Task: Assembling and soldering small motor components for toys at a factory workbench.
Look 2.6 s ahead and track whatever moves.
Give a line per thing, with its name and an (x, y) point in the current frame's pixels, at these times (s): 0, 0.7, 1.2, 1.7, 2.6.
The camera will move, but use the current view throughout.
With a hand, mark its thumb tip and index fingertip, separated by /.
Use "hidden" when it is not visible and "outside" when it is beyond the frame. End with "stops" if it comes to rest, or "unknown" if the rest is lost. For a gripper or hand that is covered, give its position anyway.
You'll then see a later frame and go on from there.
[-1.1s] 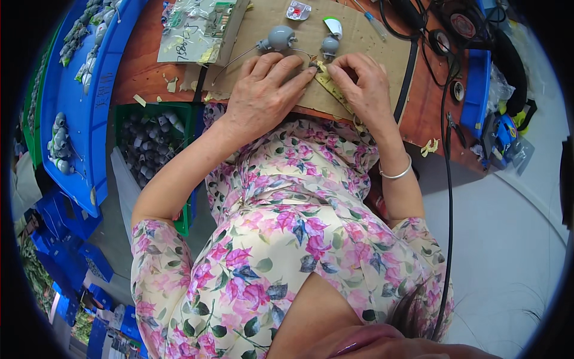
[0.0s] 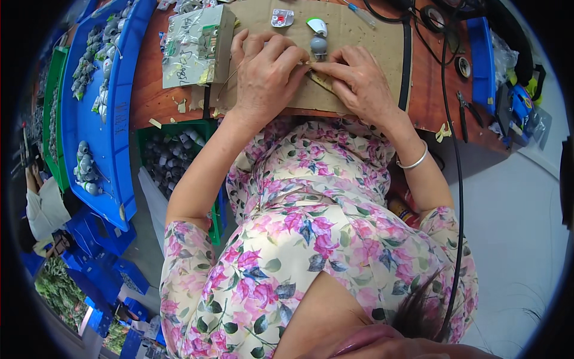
left hand: (308, 67)/(306, 58) (304, 66)/(305, 56) (295, 63)/(301, 61) (303, 71)/(301, 67) (302, 76)/(301, 73)
right hand: (341, 78)/(321, 63) (318, 69)/(321, 60) (318, 69)/(325, 64) (326, 71)/(320, 61) outside

